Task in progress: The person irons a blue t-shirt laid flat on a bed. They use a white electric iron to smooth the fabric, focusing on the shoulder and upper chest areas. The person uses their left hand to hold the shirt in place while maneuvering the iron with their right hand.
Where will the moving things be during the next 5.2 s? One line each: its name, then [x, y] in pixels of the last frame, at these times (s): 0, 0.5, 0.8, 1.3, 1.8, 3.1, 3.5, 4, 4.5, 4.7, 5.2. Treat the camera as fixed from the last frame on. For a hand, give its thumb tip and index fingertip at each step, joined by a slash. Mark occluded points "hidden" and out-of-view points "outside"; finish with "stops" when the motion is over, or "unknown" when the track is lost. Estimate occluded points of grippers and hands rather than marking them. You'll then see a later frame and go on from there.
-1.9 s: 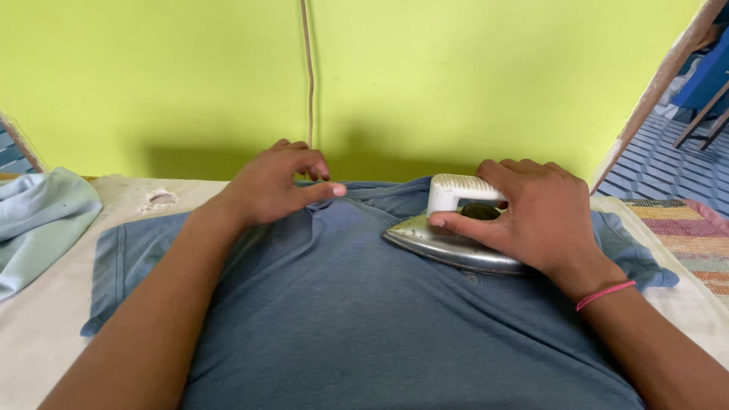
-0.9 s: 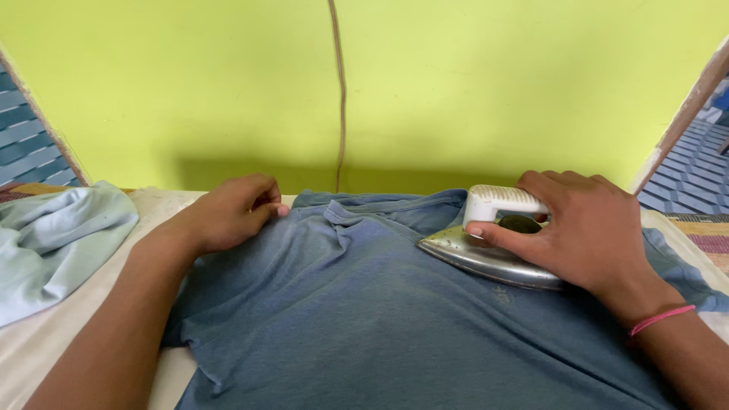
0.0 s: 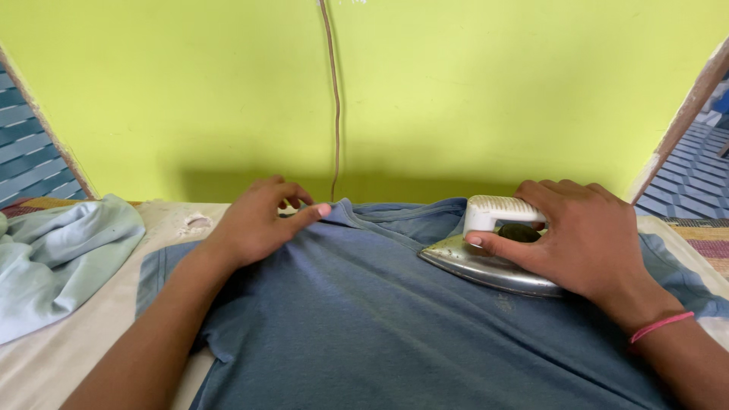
white-handled electric iron: [509, 248] [509, 247] [522, 234] [633, 188] [675, 166] outside outside outside [674, 181] [599, 214] [508, 262]
blue V-neck t-shirt: [404, 321] [406, 322] [409, 323] [418, 317] [434, 323] [430, 308] [439, 311] [424, 322] [474, 333] [454, 332] [408, 336]
left hand: [320, 212]/[304, 210] [327, 212]/[317, 207] [348, 205]/[339, 198] [486, 219]/[463, 216] [503, 193]/[490, 191] [698, 348]/[686, 345] [724, 339]/[706, 321] outside [519, 161]/[508, 164] [457, 231]/[436, 224] [445, 226]/[426, 204]
right hand: [474, 244]/[517, 202] [476, 242]/[520, 200] [489, 221]/[535, 184] [685, 137]/[668, 166] outside/[699, 178] outside outside outside outside/[701, 187] [616, 179]/[627, 197] [493, 261]/[527, 225]

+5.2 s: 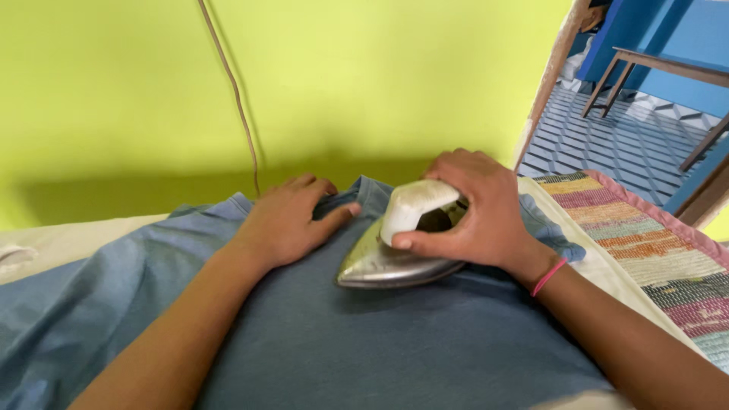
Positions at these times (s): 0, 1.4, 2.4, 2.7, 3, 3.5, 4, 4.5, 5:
white-handled electric iron: [410, 237] [317, 259] [286, 301] [297, 288] [301, 287] [280, 283] [264, 278] [270, 286] [260, 276]
blue V-neck t-shirt: [325, 330] [293, 356] [325, 367] [335, 364] [347, 355] [344, 349] [349, 352] [356, 358] [343, 353]
left hand: [353, 210]/[334, 189] [258, 168]/[250, 178] [266, 195]/[259, 203] [267, 196]/[258, 200] [263, 197]/[255, 200] [261, 196]/[252, 201] [225, 189]/[222, 190] [232, 191]/[229, 194] [225, 188]/[225, 195]
right hand: [395, 240]/[424, 198] [274, 269]/[328, 205] [271, 276]/[306, 238] [324, 283]/[298, 238] [321, 294]/[292, 246] [274, 290]/[277, 233] [244, 296]/[258, 244] [269, 303]/[266, 253] [240, 283]/[253, 246]

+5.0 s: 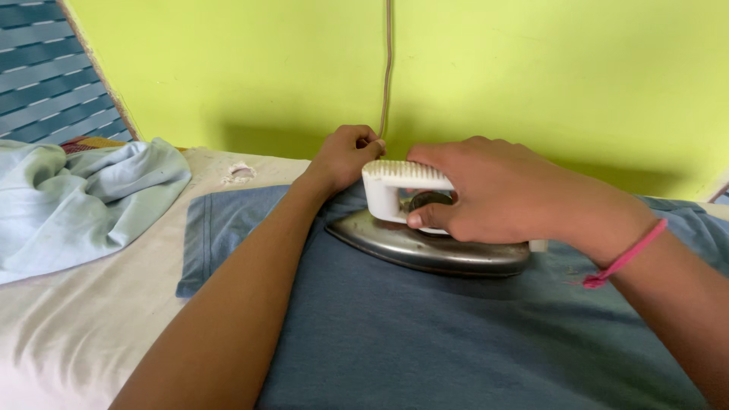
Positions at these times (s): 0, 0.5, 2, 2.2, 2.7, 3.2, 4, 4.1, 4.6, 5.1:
white-handled electric iron: [427, 224] [424, 215] [420, 218] [407, 208] [397, 195] [399, 202] [399, 202] [399, 203] [399, 208] [382, 224]
blue V-neck t-shirt: [473, 325] [478, 320] [474, 309] [471, 302] [470, 299] [467, 311] [469, 313] [469, 314] [466, 319] [462, 325]
left hand: [381, 145]/[377, 152] [374, 127]/[378, 139] [335, 143]/[319, 151] [339, 153]/[319, 153] [313, 206]/[303, 187] [273, 165]/[260, 164] [276, 213]/[237, 191] [274, 216]/[238, 193] [279, 169]/[252, 157] [310, 169]/[302, 171]
right hand: [412, 226]/[422, 196] [399, 202]/[411, 153] [397, 232]/[386, 160] [385, 218]/[369, 140] [373, 186]/[371, 127] [366, 189]/[373, 138] [368, 189]/[376, 139] [369, 189]/[377, 139] [363, 193]/[383, 145] [347, 227]/[365, 171]

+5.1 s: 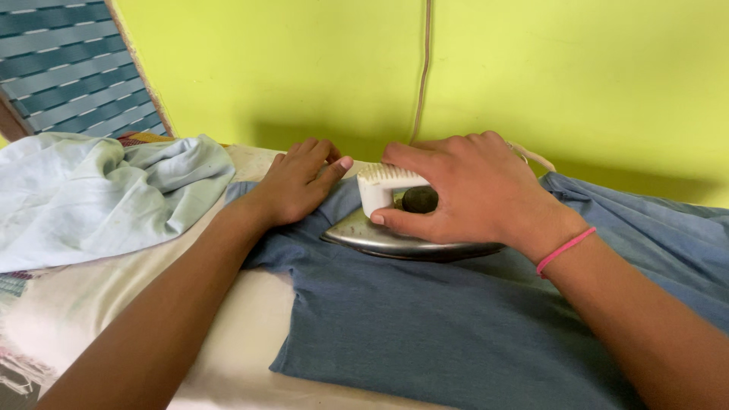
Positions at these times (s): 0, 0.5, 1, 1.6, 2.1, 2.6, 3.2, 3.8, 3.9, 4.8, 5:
white-handled electric iron: [410, 216] [405, 226] [408, 203] [407, 207] [404, 213] [412, 203] [404, 222] [409, 200] [408, 204] [401, 205] [402, 200]
left hand: [343, 164]/[334, 166] [335, 155]/[326, 150] [326, 162]/[315, 155] [326, 191]/[304, 180] [327, 173]/[301, 176] [308, 177]/[275, 188] [296, 155]/[267, 165] [302, 156]/[268, 173] [306, 166]/[273, 180] [307, 150]/[273, 165] [313, 166]/[291, 165]
right hand: [377, 218]/[395, 166] [374, 233]/[401, 188] [366, 186]/[404, 144] [366, 201]/[392, 153] [361, 209]/[388, 158] [379, 184]/[414, 151] [367, 221]/[390, 176] [370, 179]/[402, 143] [374, 189]/[401, 153] [360, 203]/[391, 155] [367, 189]/[403, 148]

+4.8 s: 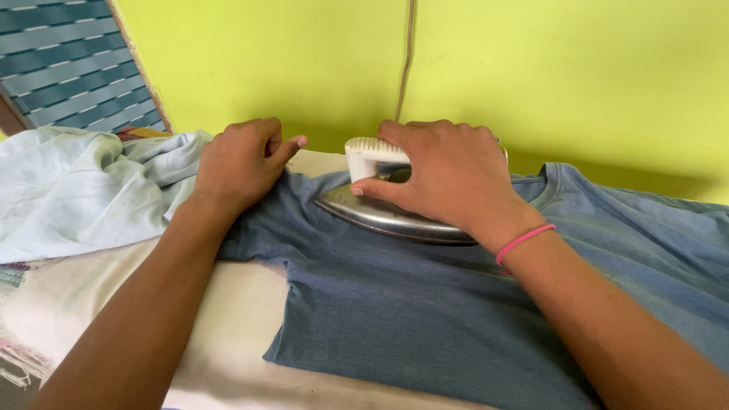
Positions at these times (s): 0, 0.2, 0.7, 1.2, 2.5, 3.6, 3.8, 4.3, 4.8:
white-handled electric iron: [396, 196] [397, 190] [395, 198] [408, 182] [404, 197] stops
blue V-neck t-shirt: [473, 307] [475, 307] [478, 310] [477, 305] [474, 310] [457, 318] [463, 319] [469, 317] [461, 315]
left hand: [303, 142]/[270, 157] [309, 158]/[287, 158] [323, 149]/[301, 149] [327, 131]/[308, 138] [331, 133]/[318, 137] [302, 161]/[282, 163] [257, 191]/[212, 190] [222, 177]/[207, 182] [243, 208]/[215, 185]
right hand: [355, 193]/[386, 146] [362, 180]/[399, 139] [355, 192]/[380, 145] [372, 168]/[406, 131] [364, 184]/[391, 137] [358, 174]/[396, 129] [360, 178]/[399, 135] stops

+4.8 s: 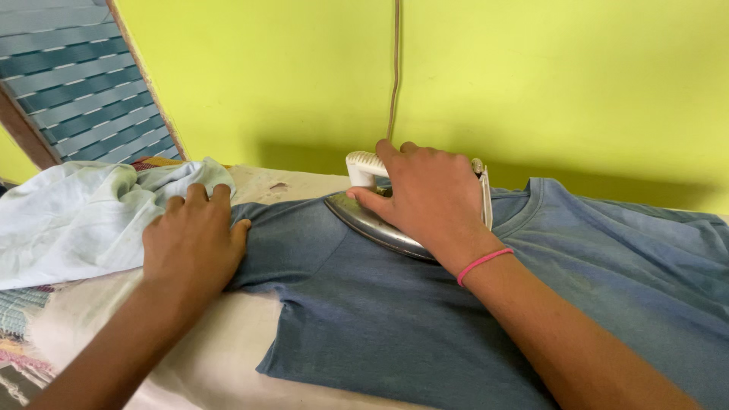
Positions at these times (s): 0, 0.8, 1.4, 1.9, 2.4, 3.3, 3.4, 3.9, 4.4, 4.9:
white-handled electric iron: [393, 212] [391, 210] [400, 208] [384, 216] [378, 222] [374, 209] [370, 209] [357, 221] [356, 205] [340, 214]
blue V-neck t-shirt: [456, 325] [460, 321] [472, 322] [467, 318] [468, 315] [465, 321] [467, 322] [463, 317] stops
left hand: [250, 225]/[224, 204] [279, 142]/[267, 148] [307, 169]/[293, 169] [319, 201]/[302, 168] [306, 178]/[285, 161] [301, 164]/[298, 153] [300, 167]/[295, 156] [310, 166]/[288, 152] [248, 115]/[276, 147] [214, 96]/[273, 124]
right hand: [352, 195]/[392, 158] [352, 191]/[390, 148] [359, 187]/[397, 157] [346, 208]/[379, 172] [341, 225]/[367, 176] [335, 197]/[368, 159] [332, 200]/[365, 161] [318, 223]/[345, 174] [310, 198]/[344, 160] [299, 215]/[332, 169]

